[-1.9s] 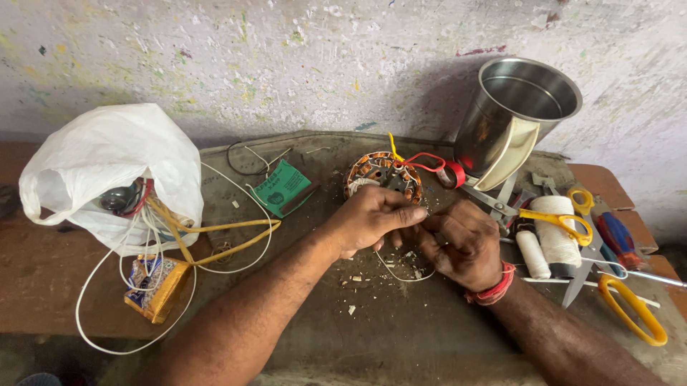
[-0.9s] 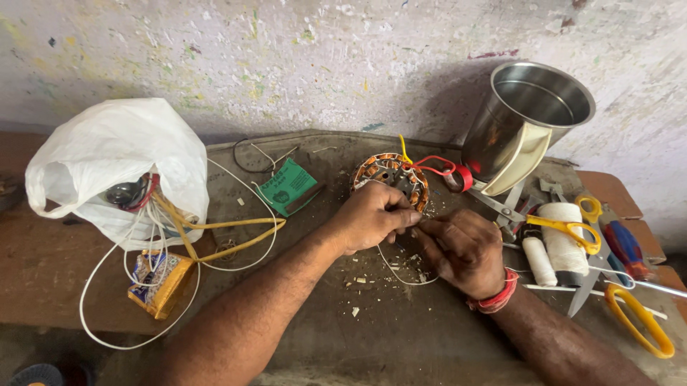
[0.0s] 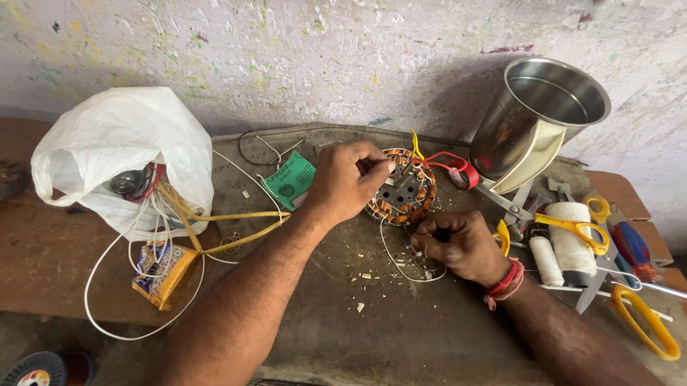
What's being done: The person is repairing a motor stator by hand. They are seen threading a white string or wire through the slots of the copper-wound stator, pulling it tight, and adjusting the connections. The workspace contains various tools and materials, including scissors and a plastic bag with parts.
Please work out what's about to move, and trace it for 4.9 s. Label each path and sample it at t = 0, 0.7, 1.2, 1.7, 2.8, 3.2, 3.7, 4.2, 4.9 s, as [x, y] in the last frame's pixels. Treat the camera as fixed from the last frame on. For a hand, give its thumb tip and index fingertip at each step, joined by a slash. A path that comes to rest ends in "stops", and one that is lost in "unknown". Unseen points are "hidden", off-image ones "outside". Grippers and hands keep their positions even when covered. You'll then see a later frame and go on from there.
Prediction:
left hand: [390, 164]/[385, 167] [395, 171]/[388, 173] [396, 177]/[391, 176] [396, 178]/[392, 177] [393, 206]/[392, 201] [390, 212]/[391, 206] [388, 213]/[389, 208] [390, 210]/[394, 205] [391, 206]/[388, 201]
right hand: [416, 242]/[422, 242] [410, 238]/[416, 235] [415, 234]/[417, 235] [413, 235]/[414, 234] [405, 239]/[417, 236] [409, 247]/[408, 236] [405, 245]/[409, 236] [401, 241]/[410, 234] [399, 235]/[415, 235]

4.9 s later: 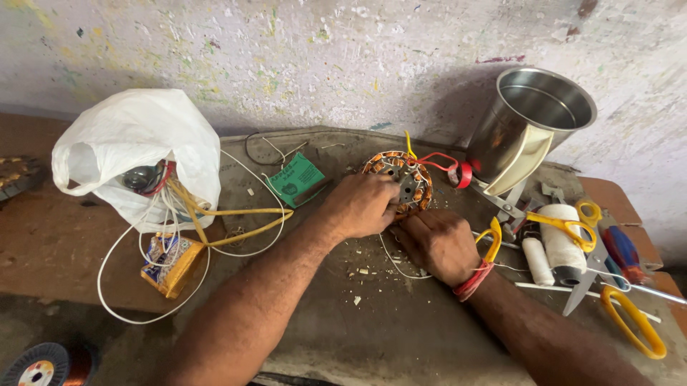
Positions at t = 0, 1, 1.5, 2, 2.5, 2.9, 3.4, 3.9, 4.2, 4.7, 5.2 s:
white lacing string: [396, 267] [400, 269] [395, 251] [390, 231] [383, 239] [405, 240] [442, 271] [430, 271] [418, 218] stops
left hand: [390, 206]/[388, 202] [387, 236]/[371, 229] [402, 257]/[405, 235] [378, 225]/[379, 225] [381, 223]/[381, 224] [390, 234]/[385, 228] [423, 281]/[434, 272] [399, 251]/[406, 229] [393, 229]/[395, 213] [398, 227]/[393, 222] [394, 229]/[391, 219]
right hand: [397, 234]/[412, 233] [419, 225]/[411, 210] [409, 268]/[399, 235] [415, 239]/[413, 228] [403, 247]/[399, 242] [428, 259]/[424, 256] [454, 220]/[433, 235] [435, 214]/[429, 221] [443, 209]/[430, 212] [446, 195]/[446, 204] [408, 246]/[410, 245]

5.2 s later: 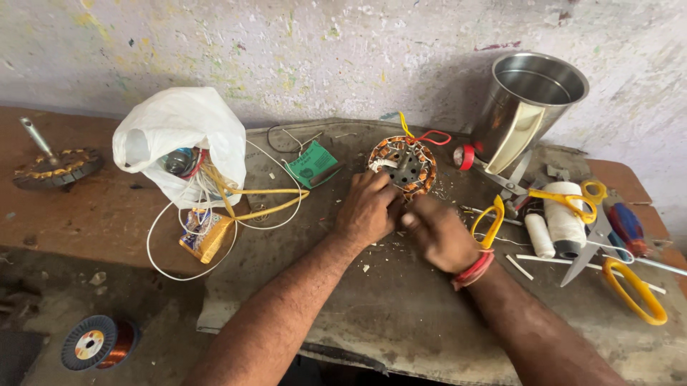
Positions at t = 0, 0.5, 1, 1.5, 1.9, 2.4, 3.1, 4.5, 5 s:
white lacing string: [419, 196] [419, 195] [418, 194] [422, 193] hidden hidden [401, 220] [383, 261] [385, 262]
left hand: [399, 206]/[396, 197] [395, 205]/[394, 197] [405, 203]/[396, 198] [406, 202]/[396, 196] [413, 170]/[396, 145] [407, 149]/[397, 142] [404, 156]/[398, 145] [381, 250]/[382, 247] [383, 251]/[383, 249]
right hand: [410, 217]/[412, 218] [411, 212]/[413, 210] [440, 182]/[437, 194] [444, 184]/[442, 194] [430, 193]/[434, 200] [414, 209]/[424, 214] [428, 254]/[423, 246] [394, 215]/[402, 195] [395, 215]/[400, 198]

